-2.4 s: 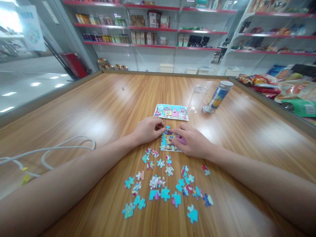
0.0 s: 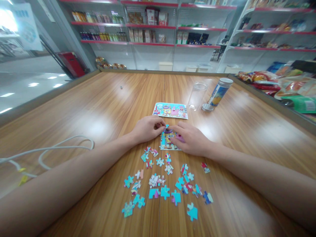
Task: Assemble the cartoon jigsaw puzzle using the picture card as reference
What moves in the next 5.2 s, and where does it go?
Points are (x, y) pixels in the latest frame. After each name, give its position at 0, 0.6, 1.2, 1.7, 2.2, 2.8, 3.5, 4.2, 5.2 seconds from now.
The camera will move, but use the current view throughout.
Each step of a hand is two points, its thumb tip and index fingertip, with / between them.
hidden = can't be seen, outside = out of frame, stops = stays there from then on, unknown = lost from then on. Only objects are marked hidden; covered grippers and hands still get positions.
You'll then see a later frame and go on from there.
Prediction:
white and pink puzzle piece: (160, 180) (160, 180) (160, 180) (160, 180) (160, 180) (163, 178) (165, 175) (166, 170) (171, 131)
mostly white patterned puzzle piece: (154, 178) (154, 178) (154, 178) (154, 178) (154, 178) (159, 177) (161, 175) (162, 175) (160, 173)
left hand: (164, 128)/(165, 128) (164, 128)/(165, 128) (163, 129)/(166, 130) (163, 129)/(168, 130) (163, 129)/(167, 131) (164, 129)/(167, 131) (165, 130)/(166, 130) (165, 130)/(166, 131) (168, 133)/(165, 135)
right hand: (172, 138)/(168, 129) (172, 138)/(169, 129) (172, 139)/(169, 127) (172, 139)/(169, 128) (174, 144)/(170, 142) (167, 184)/(163, 183) (164, 180)/(162, 171) (165, 178)/(164, 170) (172, 131)/(174, 135)

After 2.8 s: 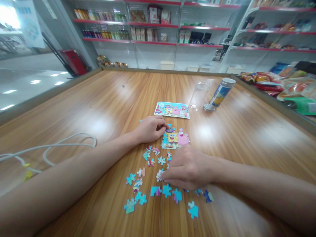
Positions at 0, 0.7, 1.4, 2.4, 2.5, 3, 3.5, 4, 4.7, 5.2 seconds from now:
white and pink puzzle piece: (164, 176) (167, 173) (167, 168) (173, 130) (173, 130) (172, 131) (181, 120) (182, 125) (186, 125) (186, 125)
left hand: (166, 128)/(168, 130) (167, 129)/(167, 129) (166, 130)/(167, 130) (170, 132)/(166, 134) (170, 131)/(165, 132) (169, 132)/(166, 133) (170, 131)/(168, 132) (170, 142)/(178, 135) (170, 140)/(176, 136) (153, 120)/(161, 120)
right hand: (169, 182)/(164, 181) (165, 178)/(163, 170) (166, 177)/(165, 169) (174, 130)/(175, 134) (174, 129)/(175, 133) (174, 131)/(174, 132) (183, 121)/(185, 124) (185, 124)/(187, 128) (189, 124)/(191, 126) (178, 138)/(179, 138)

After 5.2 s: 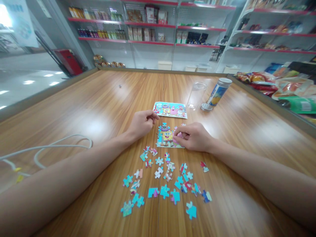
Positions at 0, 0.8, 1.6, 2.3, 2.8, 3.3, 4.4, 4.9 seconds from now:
pale turquoise patterned puzzle piece: (159, 161) (159, 161) (161, 162) (162, 161) (165, 159) (164, 130) (164, 127) (161, 125)
left hand: (151, 120)/(159, 121) (153, 122)/(160, 123) (153, 122)/(161, 123) (154, 122)/(161, 123) (154, 123)/(161, 124) (154, 122)/(162, 124) (163, 124)/(164, 124) (158, 124)/(160, 123)
right hand: (176, 138)/(177, 138) (178, 140)/(184, 143) (165, 164)/(162, 161) (166, 164)/(166, 161) (167, 164)/(165, 158) (173, 137)/(168, 135) stops

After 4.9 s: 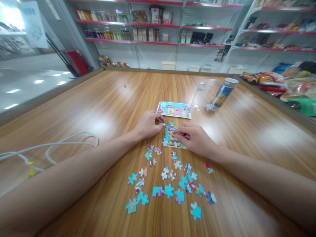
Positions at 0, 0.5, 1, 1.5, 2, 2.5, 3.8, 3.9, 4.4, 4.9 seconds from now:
left hand: (161, 124)/(164, 123) (163, 125)/(165, 125) (160, 126)/(163, 125) (162, 125)/(163, 123) (164, 124)/(165, 123) (165, 124)/(164, 122) (163, 128)/(165, 128) (161, 127)/(163, 128) (164, 128)/(164, 127) (160, 116)/(160, 114)

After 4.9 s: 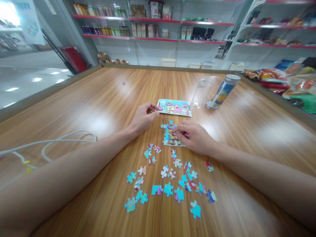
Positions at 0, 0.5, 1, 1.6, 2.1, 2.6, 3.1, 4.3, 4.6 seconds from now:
left hand: (160, 114)/(159, 112) (165, 122)/(165, 121) (166, 124)/(166, 124) (165, 123)/(166, 123) (161, 119)/(165, 120) (147, 98)/(150, 101) (143, 94)/(152, 107) (171, 135)/(175, 137) (171, 135)/(175, 137)
right hand: (178, 134)/(173, 134) (178, 134)/(172, 134) (178, 134)/(172, 134) (179, 134)/(174, 135) (181, 134)/(176, 137) (181, 134)/(177, 136) (181, 134)/(176, 137) (176, 176)/(177, 172) (175, 178)/(176, 172)

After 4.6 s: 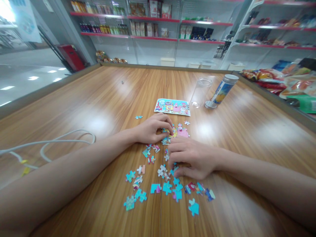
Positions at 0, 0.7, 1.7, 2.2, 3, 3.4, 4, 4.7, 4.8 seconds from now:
left hand: (170, 135)/(174, 136) (169, 135)/(174, 136) (168, 119)/(174, 119) (171, 125)/(172, 128) (168, 133)/(173, 132) (169, 135)/(174, 134) (170, 136)/(174, 134) (163, 119)/(167, 120) (163, 120)/(167, 120)
right hand: (174, 176)/(175, 171) (172, 175)/(177, 169) (173, 150)/(159, 138) (170, 157)/(155, 145) (174, 135)/(174, 136) unknown

